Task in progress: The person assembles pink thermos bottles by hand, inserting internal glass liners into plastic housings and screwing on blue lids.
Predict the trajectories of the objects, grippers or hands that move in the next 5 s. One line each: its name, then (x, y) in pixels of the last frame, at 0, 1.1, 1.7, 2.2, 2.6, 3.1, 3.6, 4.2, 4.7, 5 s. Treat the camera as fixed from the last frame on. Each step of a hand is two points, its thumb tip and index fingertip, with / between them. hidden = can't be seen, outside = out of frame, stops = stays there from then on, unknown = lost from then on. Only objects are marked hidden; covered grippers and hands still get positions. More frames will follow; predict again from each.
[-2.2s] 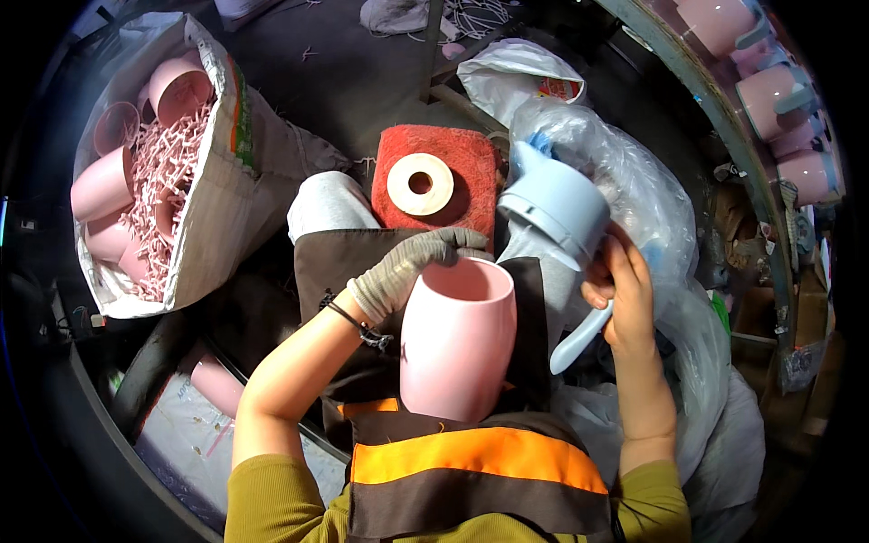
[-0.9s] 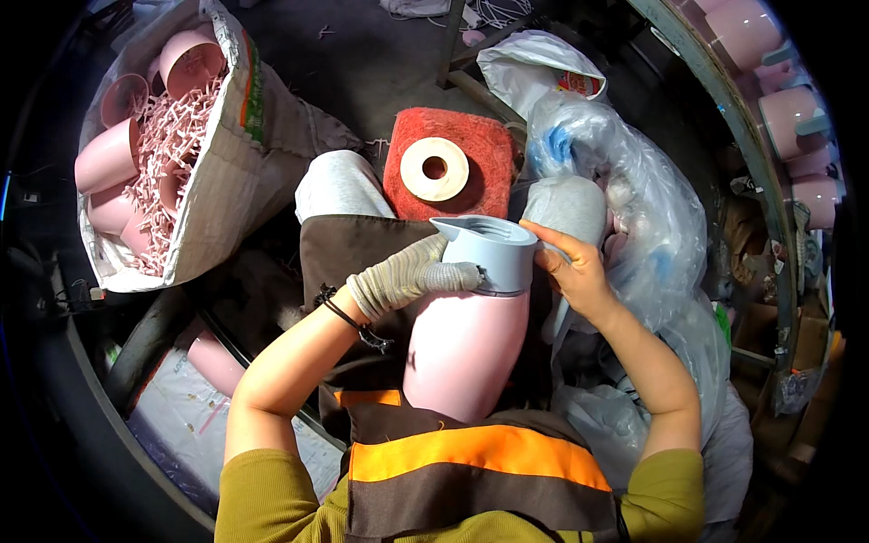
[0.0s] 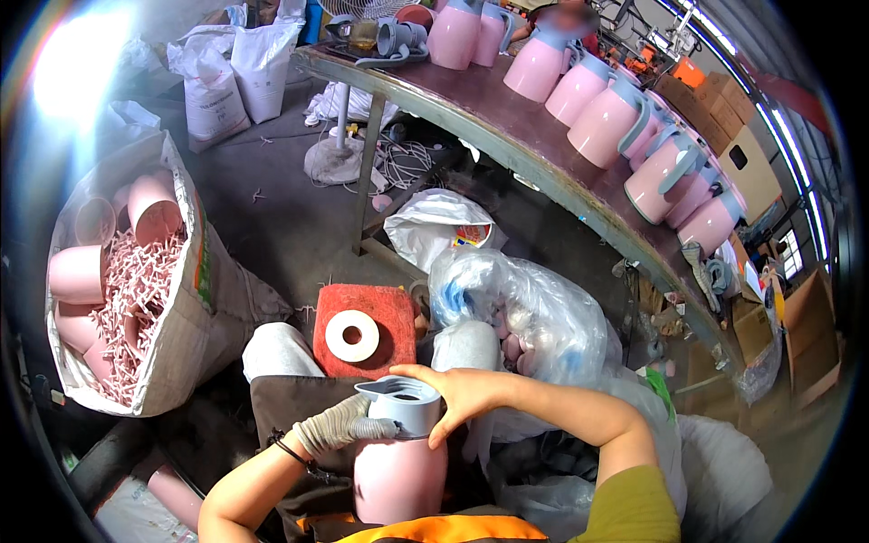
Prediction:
pink thermos housing: (399, 478) (400, 459) (265, 350) (303, 350) (364, 355) (381, 347) (362, 360) (559, 213) (577, 119) hidden
blue lid with handle: (403, 406) (425, 400) (416, 289) (369, 301) (405, 303) (388, 310) (378, 306) (677, 177) (603, 72) hidden
round wooden block with hole: (352, 335) (358, 337) (295, 301) (329, 253) (384, 283) (469, 208) (397, 219) (362, 274) (381, 328) (367, 326)
left hand: (398, 432)/(409, 402) (374, 358)/(357, 312) (313, 316)/(279, 279) (350, 288)/(315, 215) (401, 307)/(381, 245) (463, 256)/(453, 190) (416, 257)/(399, 196) (373, 301)/(355, 245) (389, 352)/(382, 306) (256, 367)/(249, 353)
right hand: (435, 448)/(393, 369) (450, 443)/(419, 359) (453, 343)/(462, 236) (397, 328)/(383, 242) (431, 317)/(432, 276) (433, 311)/(440, 289) (434, 312)/(437, 285) (606, 215)/(619, 178) (605, 115)/(622, 99) (519, 174)/(521, 156)

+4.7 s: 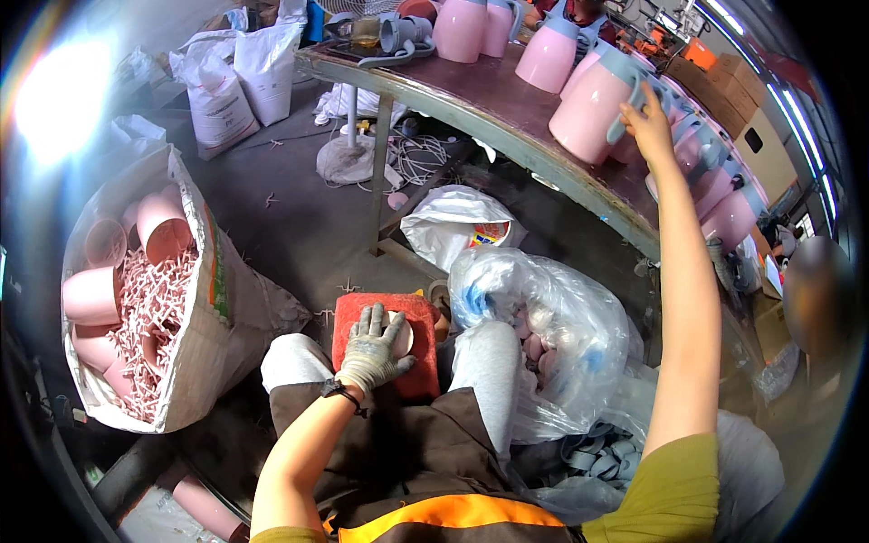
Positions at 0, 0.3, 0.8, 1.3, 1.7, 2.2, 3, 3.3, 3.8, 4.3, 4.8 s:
pink thermos housing: (591, 115) hidden hidden hidden (548, 80) stops
blue lid with handle: (622, 68) hidden hidden hidden (551, 62) hidden hidden hidden hidden hidden hidden
pink thermos housing: (208, 509) (208, 509) (213, 512) (174, 461) (370, 414) (335, 468) (353, 440) (472, 452) (472, 454) (485, 463) (391, 469)
blue lid with handle: hidden hidden hidden hidden hidden hidden hidden hidden hidden (589, 431) (420, 386)
pink plastic sprue: hidden hidden hidden hidden (302, 296) (374, 387) hidden hidden hidden hidden hidden
left hand: (403, 360)/(394, 315) (269, 384)/(261, 370) (198, 492)/(189, 489) (224, 495)/(209, 488) (283, 367)/(291, 346) (365, 434)/(328, 423) (352, 445)/(341, 443) (359, 419)/(377, 401) (366, 403)/(369, 394) (408, 402)/(415, 393) (367, 370)/(409, 373)
right hand: (619, 105)/(635, 87) (530, 171)/(532, 151) (504, 264)/(500, 250) (286, 421)/(280, 403) (397, 396)/(379, 383) (409, 405)/(396, 388) (380, 438)/(367, 388) (438, 445)/(431, 414) (573, 440)/(592, 427) (587, 457)/(601, 431) (473, 388)/(463, 369)

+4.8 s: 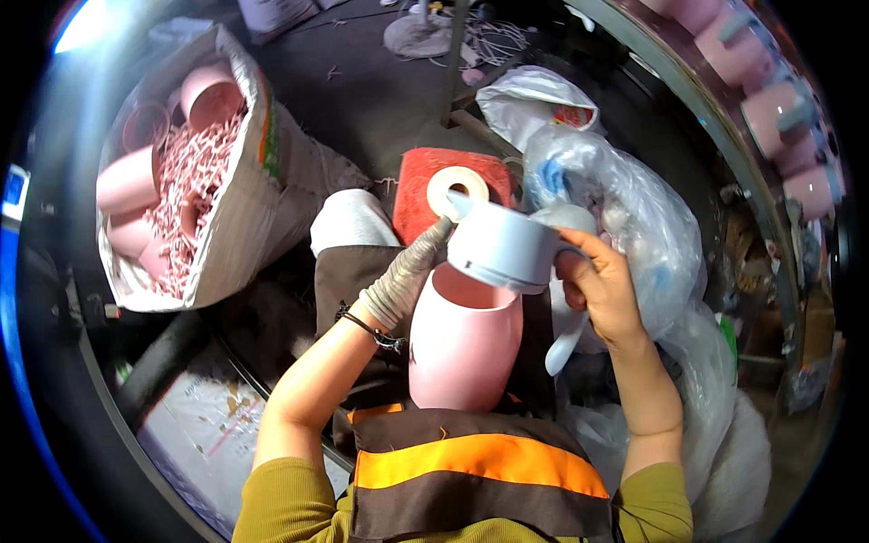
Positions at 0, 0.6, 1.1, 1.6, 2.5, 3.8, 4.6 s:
round wooden block with hole: (456, 191) (456, 191) (456, 191) (456, 191) (438, 186) (477, 116) (430, 146)
pink thermos housing: (464, 337) (457, 334) (461, 352) (459, 367) (526, 229) (461, 208) (463, 199)
blue lid with handle: (502, 246) (479, 249) (478, 267) (487, 281) (620, 175) (489, 153) (533, 192)
left hand: (445, 216)/(489, 232) (406, 213)/(478, 233) (460, 273)/(482, 261) (478, 296)/(492, 277) (457, 212)/(437, 162) (495, 154)/(473, 80) (454, 160)/(422, 124)
right hand: (565, 258)/(554, 235) (521, 241)/(513, 231) (517, 268)/(508, 251) (517, 334)/(478, 242) (614, 259)/(631, 133) (530, 186)/(540, 142) (544, 241)/(539, 184)

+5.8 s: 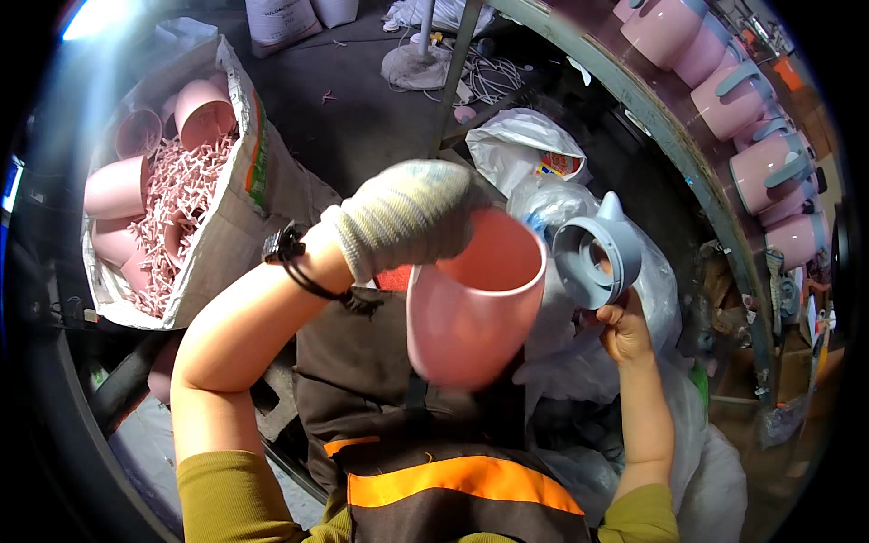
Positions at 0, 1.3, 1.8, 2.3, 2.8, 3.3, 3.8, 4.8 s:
pink thermos housing: (472, 299) (436, 390) (434, 390) (434, 393) (435, 399) (434, 405) (433, 406) (438, 413)
blue lid with handle: (596, 258) (481, 284) (461, 294) (460, 300) (454, 311) (452, 318) (449, 319) (454, 330)
left hand: (454, 217)/(483, 208) (421, 271)/(465, 300) (397, 273)/(455, 295) (402, 283)/(457, 301) (415, 308)/(454, 309) (441, 330)/(452, 311) (440, 338)/(448, 318) (447, 353)/(460, 325)
right hand: (593, 316)/(595, 271) (523, 304)/(513, 288) (503, 303)/(496, 286) (501, 305)/(493, 287) (495, 316)/(487, 288) (495, 321)/(484, 295) (490, 329)/(484, 297) (479, 374)/(446, 293)

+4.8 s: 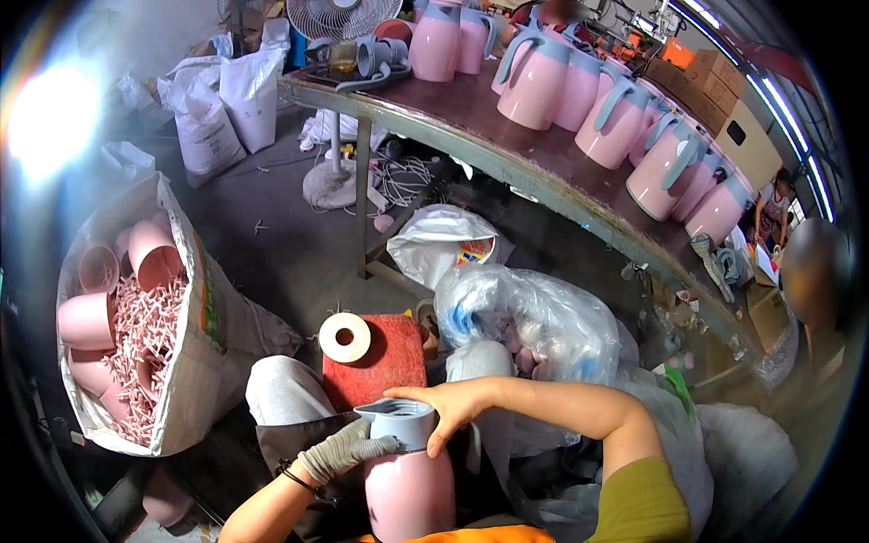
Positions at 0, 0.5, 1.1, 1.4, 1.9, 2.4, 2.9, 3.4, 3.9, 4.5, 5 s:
round wooden block with hole: (345, 337) (345, 337) (345, 337) (345, 337) (352, 340) (274, 318) (370, 317) (375, 284) (385, 321) (358, 342) (356, 352)
pink thermos housing: (409, 494) (410, 497) (411, 492) (414, 492) (430, 410) (366, 368) (373, 380) (372, 372) (378, 381) (548, 253) hidden
blue lid with handle: (402, 424) (407, 430) (410, 426) (418, 426) (494, 348) (378, 327) (396, 339) (372, 334) (390, 348) (600, 186) hidden
left hand: (399, 443)/(408, 418) (405, 452)/(415, 422) (404, 443)/(420, 418) (394, 425)/(422, 407) (374, 363)/(362, 317) (290, 319)/(261, 288) (390, 348)/(377, 279) (376, 310)/(381, 239) (404, 348)/(398, 286) (375, 355)/(360, 312) (242, 419)/(232, 407)
right hand: (433, 454)/(389, 395) (433, 461)/(388, 402) (439, 463)/(395, 393) (446, 463)/(402, 390) (502, 407)/(494, 300) (398, 368)/(378, 279) (405, 365)/(397, 271) (422, 341)/(429, 317) (423, 348)/(427, 324) (642, 244)/(644, 217) unknown

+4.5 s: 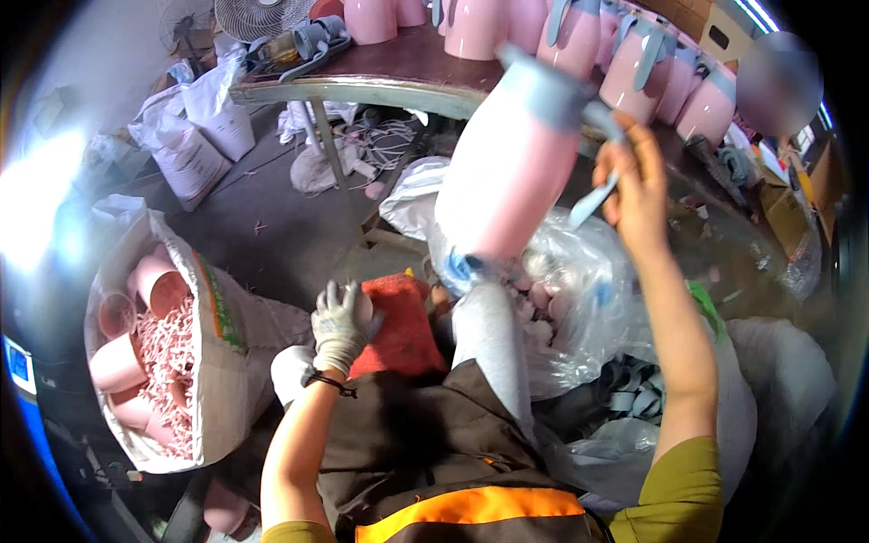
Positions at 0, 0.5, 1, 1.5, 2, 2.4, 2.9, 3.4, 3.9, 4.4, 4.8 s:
pink thermos housing: (505, 176) hidden hidden hidden hidden hidden hidden hidden (551, 50) stops
blue lid with handle: (546, 92) hidden hidden hidden hidden hidden hidden hidden outside stops
pink thermos housing: (225, 506) (225, 506) (223, 505) (213, 485) (294, 441) (300, 459) (371, 412) (426, 420) (423, 426) (426, 431) (409, 448)
blue lid with handle: hidden hidden hidden hidden hidden hidden hidden hidden hidden (617, 376) (395, 379)
pink plastic sprue: hidden hidden hidden hidden (284, 399) (372, 407) hidden hidden hidden hidden hidden
left hand: (378, 318)/(354, 280) (268, 407)/(256, 398) (234, 499)/(226, 499) (229, 515)/(213, 495) (252, 410)/(269, 426) (270, 442)/(261, 445) (337, 405)/(333, 419) (389, 378)/(394, 365) (394, 375)/(391, 367) (409, 368)/(416, 364) (396, 373)/(406, 342)

